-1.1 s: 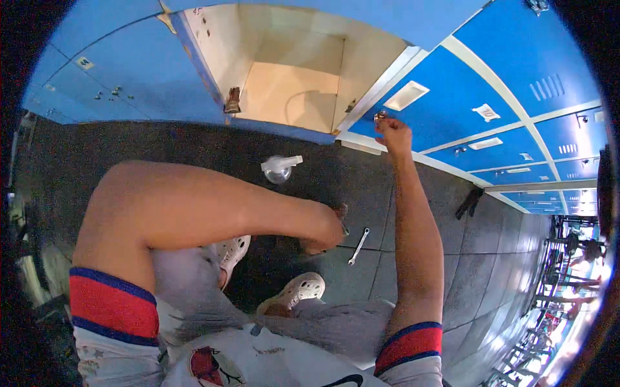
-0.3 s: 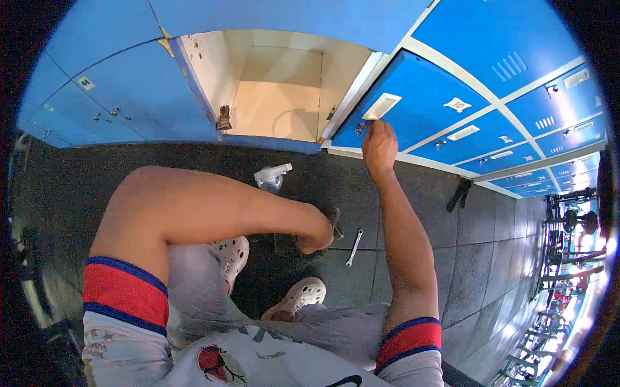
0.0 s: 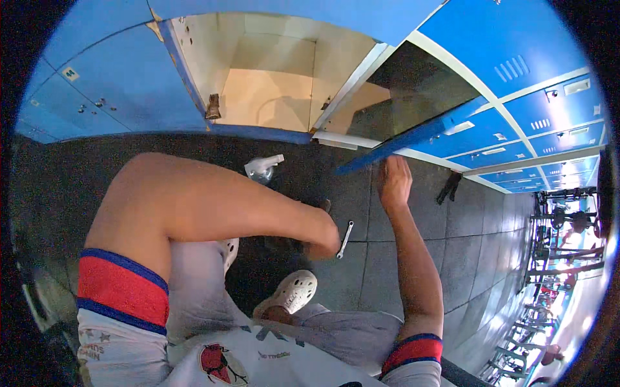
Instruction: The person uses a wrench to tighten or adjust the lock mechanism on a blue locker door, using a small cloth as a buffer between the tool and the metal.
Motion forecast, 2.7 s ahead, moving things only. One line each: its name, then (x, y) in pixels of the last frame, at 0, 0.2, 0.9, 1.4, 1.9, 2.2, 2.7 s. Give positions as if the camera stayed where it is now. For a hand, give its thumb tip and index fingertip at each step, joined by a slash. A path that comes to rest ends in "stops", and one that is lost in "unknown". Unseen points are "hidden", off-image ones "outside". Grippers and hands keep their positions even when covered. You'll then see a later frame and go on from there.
blue locker door numbered 10: (415, 135) (430, 159) (416, 112) (411, 95) stops
left hand: (297, 245)/(302, 240) (311, 260)/(315, 253) (288, 244)/(291, 241) (277, 237)/(279, 233) (278, 230)/(283, 232) stops
right hand: (385, 161)/(386, 159) (407, 192)/(405, 182) (373, 143)/(376, 143) (360, 115)/(361, 118) (359, 113)/(345, 119) (360, 112)/(345, 111) (356, 109)/(342, 114)

